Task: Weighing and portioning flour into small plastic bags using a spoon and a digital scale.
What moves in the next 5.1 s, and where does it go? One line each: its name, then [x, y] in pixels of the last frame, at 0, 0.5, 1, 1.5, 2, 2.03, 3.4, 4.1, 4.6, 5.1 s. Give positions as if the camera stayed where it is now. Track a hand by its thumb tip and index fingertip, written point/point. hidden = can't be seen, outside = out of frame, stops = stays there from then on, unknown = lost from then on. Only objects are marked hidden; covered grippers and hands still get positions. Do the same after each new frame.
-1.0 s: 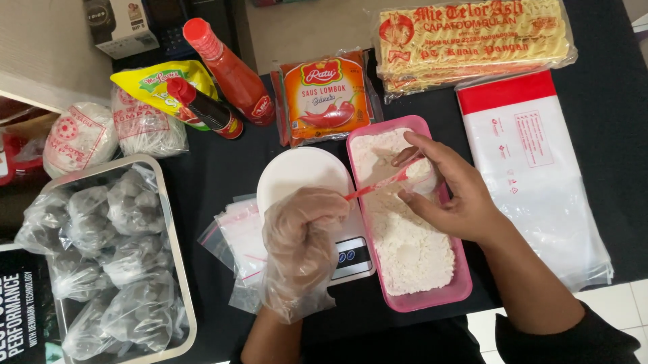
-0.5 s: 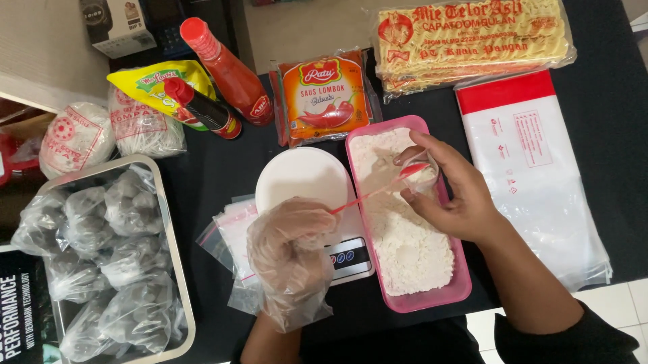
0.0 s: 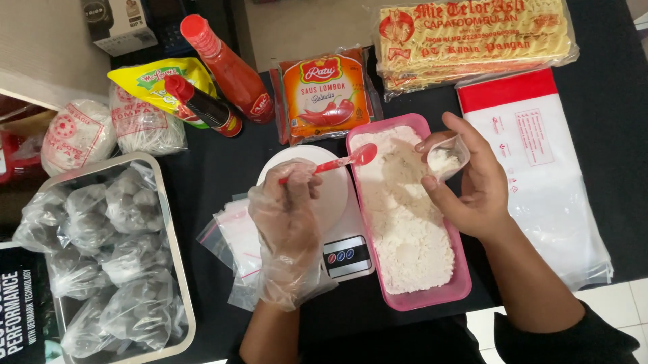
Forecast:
small clear plastic bag of flour: [446, 160] [486, 153] [459, 167] [452, 173] [433, 175] [432, 176] [413, 194] [412, 190] [424, 187] [425, 176]
left hand: [295, 168]/[309, 167] [324, 174]/[330, 166] [334, 172]/[300, 143] [424, 217]/[418, 205] [416, 193]/[428, 184] [414, 192]/[424, 184] [402, 186]/[391, 198] [388, 188]/[385, 197] [409, 197]/[398, 200] [410, 191]/[407, 176]
right hand: [427, 174]/[448, 117] [480, 164]/[520, 100] [433, 181]/[479, 117] [424, 185]/[475, 127] [414, 207]/[446, 131] [419, 205]/[448, 129] [437, 184]/[431, 187] [438, 184]/[430, 187] [440, 179]/[435, 169] [411, 196]/[419, 136]

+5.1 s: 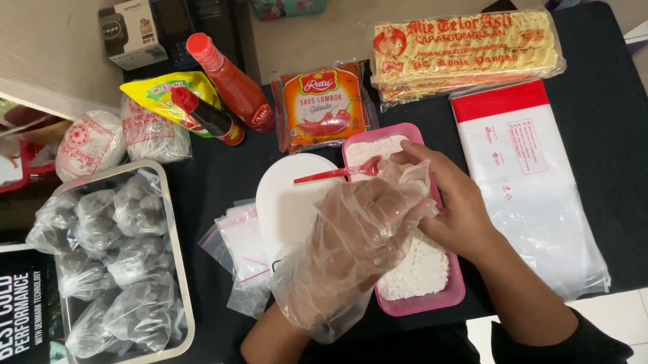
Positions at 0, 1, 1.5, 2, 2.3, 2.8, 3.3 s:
small clear plastic bag of flour: [414, 180] [432, 194] [418, 198] [440, 191] [430, 193] [427, 195] [422, 191]
left hand: [399, 193]/[397, 180] [312, 174]/[286, 152] [326, 177]/[329, 163] [326, 178]/[308, 146] [325, 177]/[301, 148] [327, 171]/[332, 157] [316, 176]/[333, 175]
right hand: [403, 200]/[409, 142] [405, 214]/[421, 157] [399, 214]/[406, 170] [418, 216]/[429, 152] [407, 221]/[423, 154] [403, 221]/[414, 160] [402, 214]/[408, 161]

